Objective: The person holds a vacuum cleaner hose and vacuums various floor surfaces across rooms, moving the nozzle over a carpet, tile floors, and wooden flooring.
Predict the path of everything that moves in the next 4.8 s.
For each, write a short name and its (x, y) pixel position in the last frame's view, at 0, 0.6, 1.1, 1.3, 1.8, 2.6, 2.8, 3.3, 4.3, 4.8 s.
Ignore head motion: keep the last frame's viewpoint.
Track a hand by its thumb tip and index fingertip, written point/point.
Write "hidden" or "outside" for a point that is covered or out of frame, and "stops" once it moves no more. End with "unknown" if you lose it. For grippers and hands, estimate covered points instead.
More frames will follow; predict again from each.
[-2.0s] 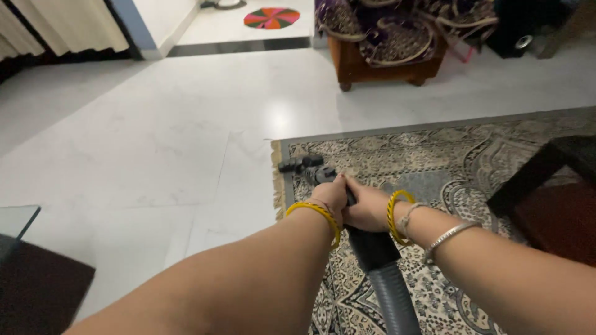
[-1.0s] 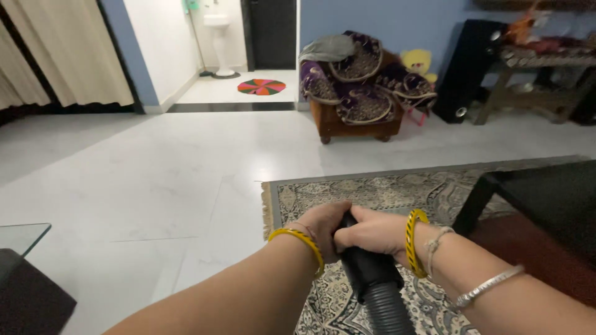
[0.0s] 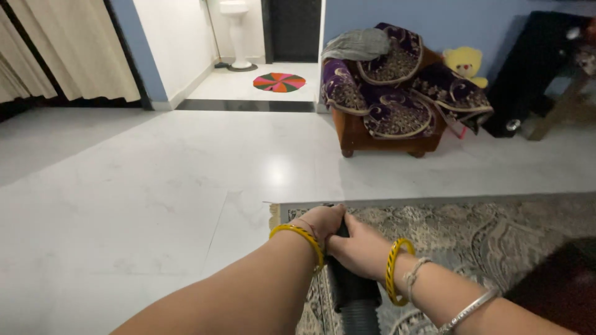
black vacuum cleaner wand with gray hose and floor nozzle: (346, 267) (337, 176) (325, 129) (319, 125) (308, 102) (301, 84) (297, 75) (265, 73) (227, 77) (220, 77)
left hand: (339, 206)/(341, 224) (329, 143)/(327, 160) (318, 107)/(317, 121) (314, 105)/(314, 119) (305, 87)/(305, 101) (300, 69)/(300, 81) (298, 65)/(297, 75) (265, 62)/(267, 74) (225, 72)/(228, 79) (223, 73)/(224, 80)
right hand: (325, 245)/(329, 223) (318, 153)/(323, 145) (312, 106)/(315, 103) (308, 104)/(311, 98) (295, 84)/(302, 82) (293, 68)/(297, 66) (289, 58)/(291, 61) (251, 53)/(255, 58) (213, 57)/(219, 59) (206, 57)/(213, 59)

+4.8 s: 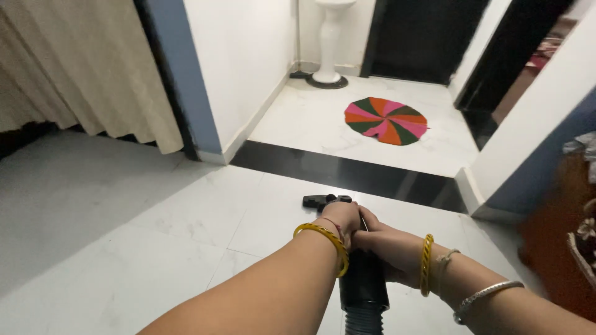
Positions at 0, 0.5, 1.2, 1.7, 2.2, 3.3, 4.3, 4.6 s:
black vacuum cleaner wand with gray hose and floor nozzle: (361, 259) (317, 317) (309, 260) (272, 180) (210, 147) (212, 103) (175, 136) (158, 171)
left hand: (358, 214)/(353, 224) (317, 236)/(329, 254) (316, 201)/(323, 214) (278, 144)/(287, 155) (231, 120)/(237, 133) (234, 90)/(236, 99) (204, 117)/(200, 126) (197, 146)/(197, 151)
right hand: (348, 241)/(352, 211) (276, 314)/(296, 270) (269, 235)/(282, 214) (242, 148)/(245, 141) (180, 111)/(186, 113) (192, 71)/(200, 72) (150, 103)/(167, 110) (131, 132)/(157, 141)

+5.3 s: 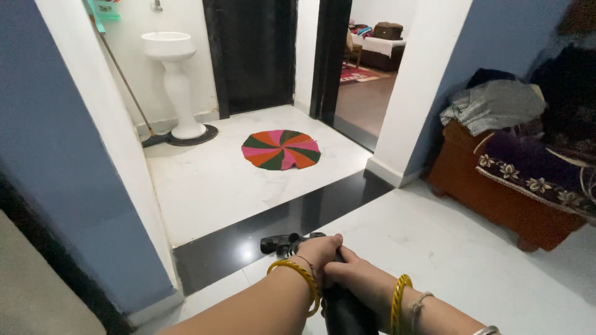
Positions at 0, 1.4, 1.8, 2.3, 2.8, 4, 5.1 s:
black vacuum cleaner wand with gray hose and floor nozzle: (341, 296) (261, 167) (230, 169) (229, 171) (244, 189) (251, 204) (216, 153)
left hand: (339, 234)/(339, 249) (242, 144)/(237, 161) (217, 148)/(218, 162) (217, 151)/(211, 168) (228, 165)/(233, 180) (244, 171)/(256, 184) (211, 133)/(220, 144)
right hand: (326, 275)/(320, 257) (249, 146)/(240, 150) (213, 148)/(204, 148) (210, 148)/(199, 151) (230, 162)/(221, 168) (221, 183)/(227, 187) (204, 138)/(212, 142)

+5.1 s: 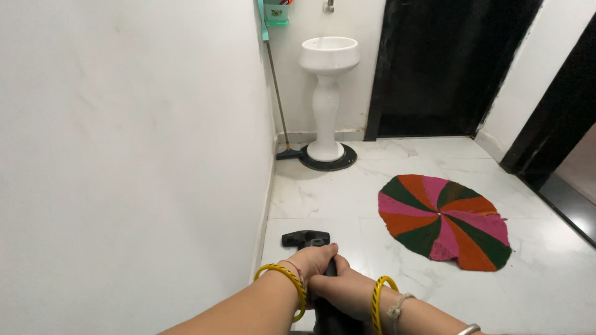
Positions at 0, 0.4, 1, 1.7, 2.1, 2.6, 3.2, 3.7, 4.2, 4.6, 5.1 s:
black vacuum cleaner wand with gray hose and floor nozzle: (330, 298) (333, 226) (319, 172) (311, 134) (345, 156) (398, 160) (406, 152) (391, 144) (369, 163) (343, 168) (320, 167)
left hand: (336, 244)/(345, 265) (335, 192)/(341, 210) (319, 144)/(324, 159) (314, 113)/(317, 127) (347, 129)/(354, 145) (398, 134)/(408, 138) (397, 121)/(405, 136) (378, 115)/(384, 135) (371, 134)/(374, 144) (341, 145)/(349, 148) (308, 138)/(318, 148)
right hand: (315, 286)/(332, 265) (315, 208)/(331, 202) (300, 145)/(306, 145) (299, 115)/(299, 119) (325, 129)/(330, 132) (374, 135)/(381, 146) (393, 132)/(396, 138) (376, 128)/(383, 130) (354, 142)/(356, 144) (319, 154)/(321, 159) (304, 145)/(307, 147)

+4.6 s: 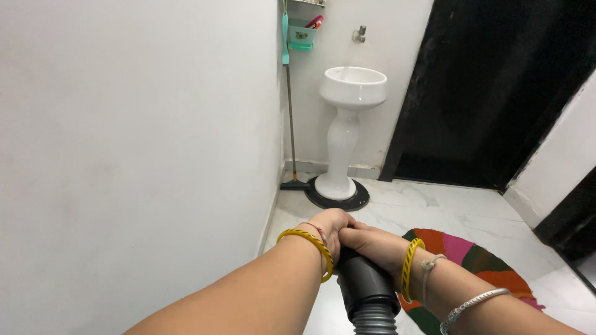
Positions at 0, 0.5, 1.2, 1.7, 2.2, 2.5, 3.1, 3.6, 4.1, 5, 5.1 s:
black vacuum cleaner wand with gray hose and floor nozzle: (359, 265) (328, 248) (295, 231) (314, 291) (410, 290) (444, 269) (469, 215) (471, 187) (468, 166) (513, 173) (511, 172)
left hand: (358, 224)/(367, 229) (317, 204)/(327, 216) (266, 205)/(266, 220) (331, 236)/(333, 249) (431, 254)/(428, 256) (463, 237)/(462, 241) (489, 191)/(490, 196) (480, 161)/(481, 165) (473, 143)/(475, 143) (518, 155)/(516, 160) (519, 154)/(520, 159)
right hand: (328, 254)/(330, 249) (310, 222)/(314, 219) (278, 216)/(291, 203) (287, 291)/(295, 273) (379, 286)/(377, 274) (431, 236)/(423, 231) (459, 193)/(455, 191) (463, 169)/(457, 167) (456, 151)/(451, 149) (502, 153)/(502, 157) (501, 153)/(503, 156)

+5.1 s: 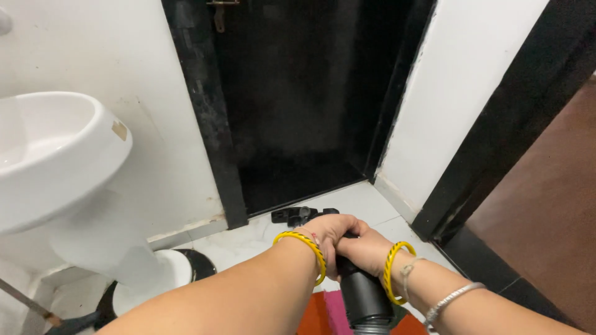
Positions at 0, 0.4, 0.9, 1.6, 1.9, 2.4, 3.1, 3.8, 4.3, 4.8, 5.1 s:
black vacuum cleaner wand with gray hose and floor nozzle: (357, 277) (398, 280) (404, 245) (451, 218) (461, 232) (523, 302) (438, 255) outside outside outside outside
left hand: (361, 230)/(364, 239) (414, 236)/(414, 247) (422, 205)/(422, 216) (463, 182)/(461, 192) (474, 195)/(472, 204) (502, 225)/(513, 244) (413, 196)/(420, 215) outside outside outside outside
right hand: (333, 249)/(340, 233) (374, 241)/(373, 237) (388, 215)/(394, 204) (437, 189)/(438, 183) (442, 201)/(444, 195) (499, 263)/(493, 241) (423, 226)/(411, 207) outside/(593, 293) outside outside outside

